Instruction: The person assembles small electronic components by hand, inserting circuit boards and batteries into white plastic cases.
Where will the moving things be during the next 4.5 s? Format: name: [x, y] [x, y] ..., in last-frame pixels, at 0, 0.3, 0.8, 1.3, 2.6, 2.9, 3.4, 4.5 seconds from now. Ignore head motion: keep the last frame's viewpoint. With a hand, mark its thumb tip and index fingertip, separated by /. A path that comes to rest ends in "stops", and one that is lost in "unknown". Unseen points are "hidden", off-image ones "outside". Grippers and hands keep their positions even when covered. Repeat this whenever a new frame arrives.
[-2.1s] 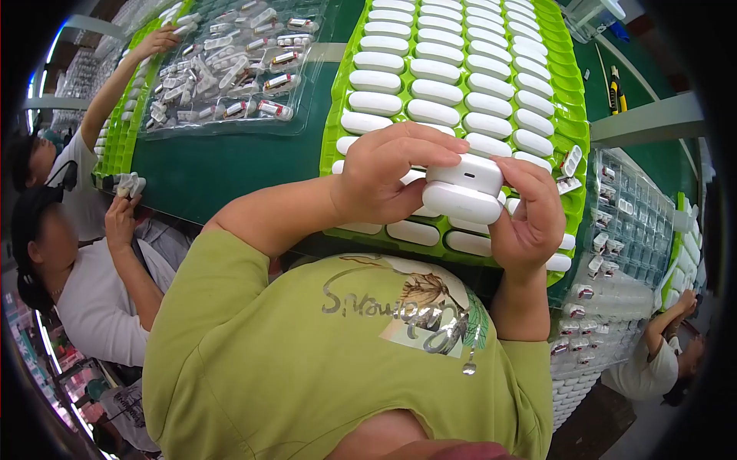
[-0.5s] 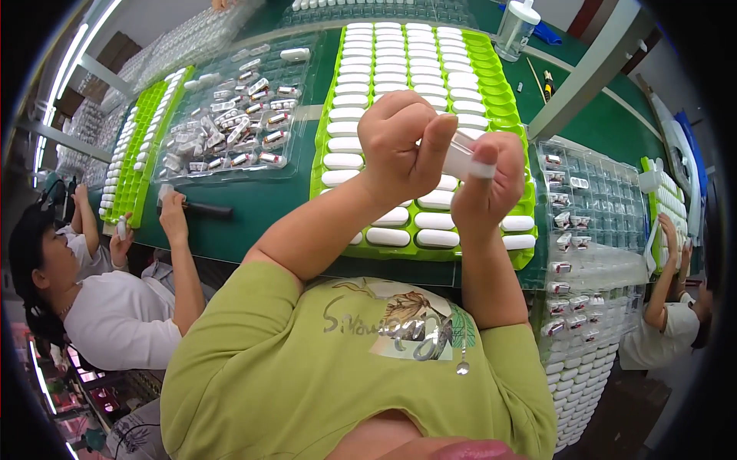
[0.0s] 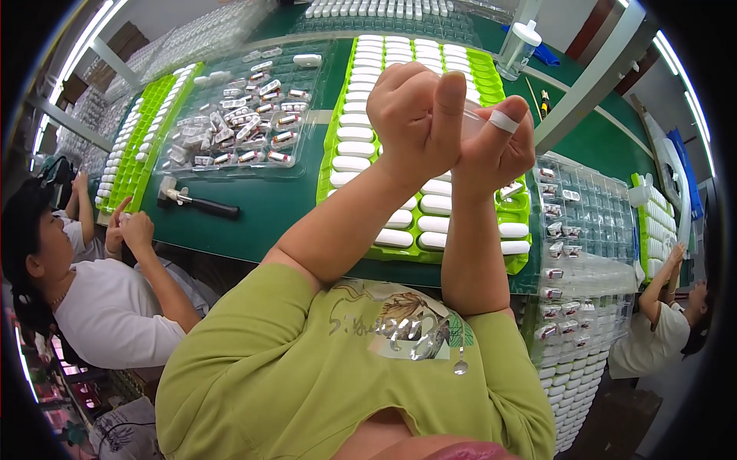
white earbud charging case: [471, 121] [464, 107] [447, 150] [433, 189] [510, 213] stops
white earbud charging case: [307, 60] [307, 60] [307, 60] [307, 60] [307, 60] [307, 60] [313, 60] [402, 181]
left hand: [450, 78]/[446, 107] [445, 54]/[437, 101] [449, 153]/[433, 117] [429, 199]/[425, 134] [424, 213]/[431, 194] [428, 198]/[430, 185] [303, 59]/[302, 53] [414, 178]/[405, 181]
right hand: [509, 97]/[479, 118] [500, 75]/[485, 107] [495, 146]/[477, 151] [493, 184]/[463, 164] [522, 215]/[522, 204] [433, 194]/[434, 181] [421, 190]/[424, 191] [511, 188]/[523, 188]

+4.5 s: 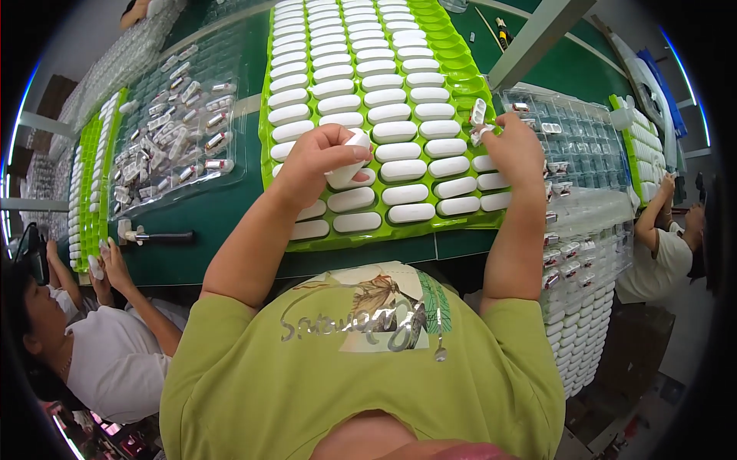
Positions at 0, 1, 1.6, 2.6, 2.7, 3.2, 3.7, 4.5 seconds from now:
white earbud charging case: [349, 159] [325, 102] [340, 110] [332, 103] [335, 102] [342, 110] [348, 144] [355, 157]
white insert with battery and circuit board: [481, 135] [369, 130] [360, 165] [366, 131] [359, 139] [369, 164] [390, 146] [378, 157]
left hand: [365, 149]/[356, 152] [343, 134]/[331, 111] [347, 145]/[341, 120] [346, 137]/[334, 112] [352, 145]/[334, 113] [347, 142]/[344, 124] [354, 167]/[344, 153] [353, 148]/[354, 128]
right hand: [483, 129]/[497, 126] [376, 151]/[374, 101] [367, 191]/[355, 144] [376, 141]/[369, 136] [367, 154]/[365, 139] [373, 193]/[366, 128] [392, 182]/[385, 111] [380, 194]/[378, 120]

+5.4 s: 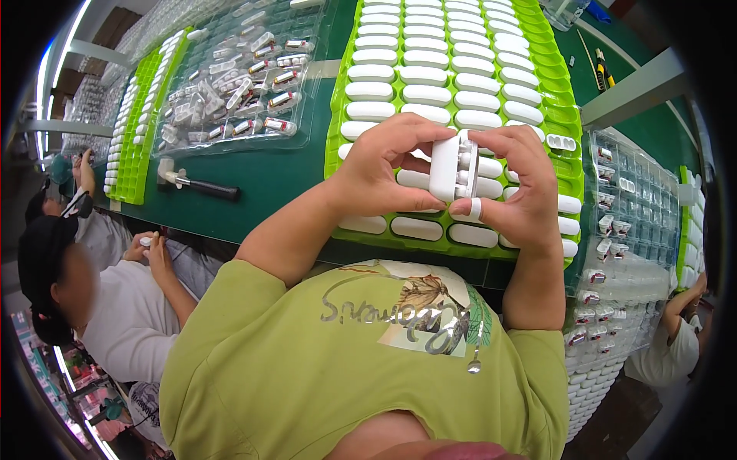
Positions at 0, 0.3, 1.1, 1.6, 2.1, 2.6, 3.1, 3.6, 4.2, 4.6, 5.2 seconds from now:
white earbud charging case: [446, 168] [444, 165] [446, 167] [444, 169] [438, 171] [444, 179] [449, 176] [447, 176] [450, 182] [446, 175] [445, 186]
white insert with battery and circuit board: [466, 168] [459, 165] [458, 168] [458, 169] [462, 175] [458, 179] [463, 176] [460, 177] [462, 182] hidden hidden
left hand: [437, 204]/[455, 133] [445, 206]/[455, 135] [448, 209]/[457, 137] [450, 213]/[457, 145] [435, 213]/[446, 142] [440, 215]/[451, 147] [440, 215]/[452, 140] [439, 217]/[453, 140] [440, 216]/[457, 144] [439, 211]/[454, 140] [435, 221]/[451, 153]
right hand: [457, 202]/[476, 138] [454, 197]/[469, 134] [464, 196]/[466, 139] [463, 203]/[465, 148] [461, 210]/[475, 142] [458, 208]/[463, 147] [455, 212]/[462, 144] [455, 215]/[460, 150] [456, 216]/[464, 151] [452, 211]/[462, 145] [451, 207]/[459, 154]

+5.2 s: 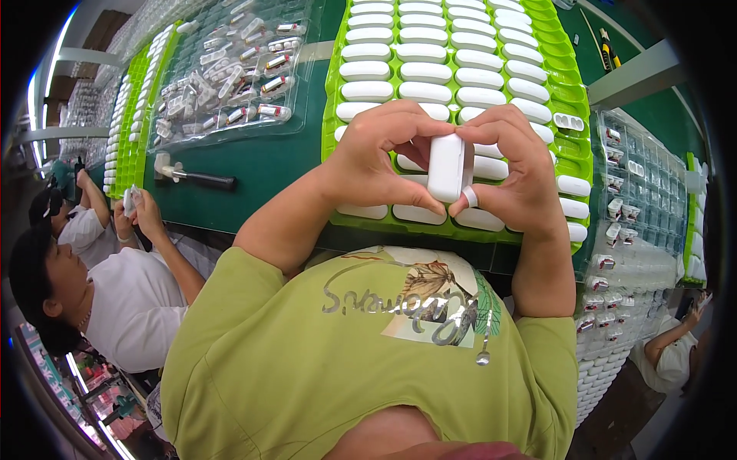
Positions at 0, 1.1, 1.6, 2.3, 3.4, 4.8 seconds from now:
white earbud charging case: [448, 168] [467, 131] [567, 99] [559, 77] [471, 118] [469, 127]
left hand: [438, 205]/[453, 132] [460, 108]/[448, 93] [530, 20]/[520, 58] outside/[521, 54] [449, 119]/[446, 96] [457, 138]/[452, 126]
right hand: [455, 190]/[461, 134] [466, 144]/[488, 117] [627, 86]/[573, 86] [617, 53]/[562, 60] [495, 136]/[487, 107] [482, 134]/[473, 119]

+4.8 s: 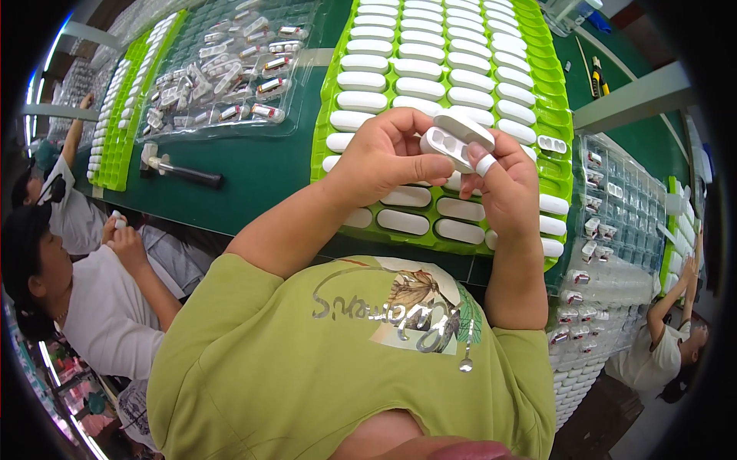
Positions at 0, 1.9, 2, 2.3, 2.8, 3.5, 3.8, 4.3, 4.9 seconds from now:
white earbud charging case: [457, 143] [555, 185] stops
white earbud charging case: hidden outside outside outside outside [434, 167] [423, 198] [408, 176] [392, 161]
white insert with battery and circuit board: [552, 144] [552, 144] [552, 144] [552, 144] [552, 144] [552, 144] [552, 144] [552, 138] [453, 113]
white earbud case lid: hidden hidden hidden hidden hidden hidden [427, 180] [438, 155] [438, 156]
left hand: [444, 152]/[440, 141] [465, 212]/[452, 187] [462, 218]/[453, 189] [442, 185]/[448, 159] outside [431, 175]/[418, 163] [414, 210]/[430, 151] [428, 200]/[428, 127] [429, 197]/[430, 118]
right hand: [468, 150]/[461, 136] [550, 226]/[418, 128] [547, 221]/[412, 148] [523, 183]/[454, 174] [439, 158]/[430, 138] [446, 135]/[453, 110] [440, 151]/[434, 122] [554, 150]/[559, 133] [481, 125]/[490, 115]

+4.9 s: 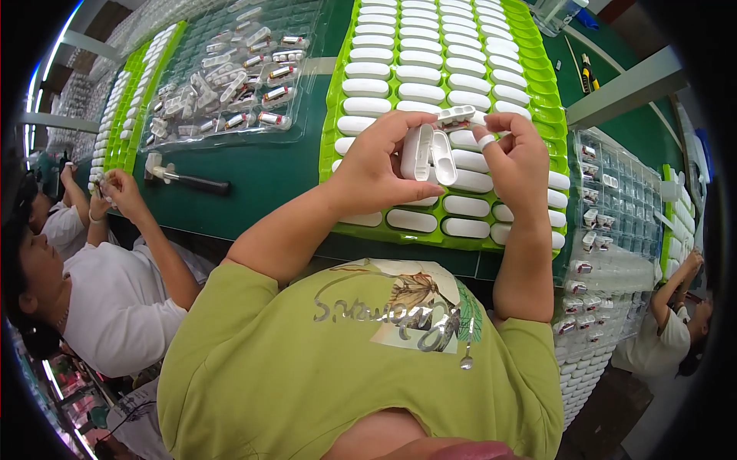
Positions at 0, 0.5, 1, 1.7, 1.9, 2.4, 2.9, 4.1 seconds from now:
white earbud charging case: [416, 153] [409, 131] [401, 150] [401, 140] [408, 143] [416, 143] hidden [411, 137]
white earbud case lid: [443, 158] [444, 170] [438, 173] [450, 163] stops
left hand: [437, 196]/[435, 122] [424, 172]/[417, 106] [425, 153]/[425, 147] [426, 157]/[425, 134] [434, 182]/[434, 148] [434, 176]/[435, 147] unknown
right hand: [482, 127]/[490, 118] [442, 180]/[453, 151] [430, 190]/[435, 153] [462, 149]/[437, 142] [463, 150]/[441, 142] [465, 151]/[444, 143] stops

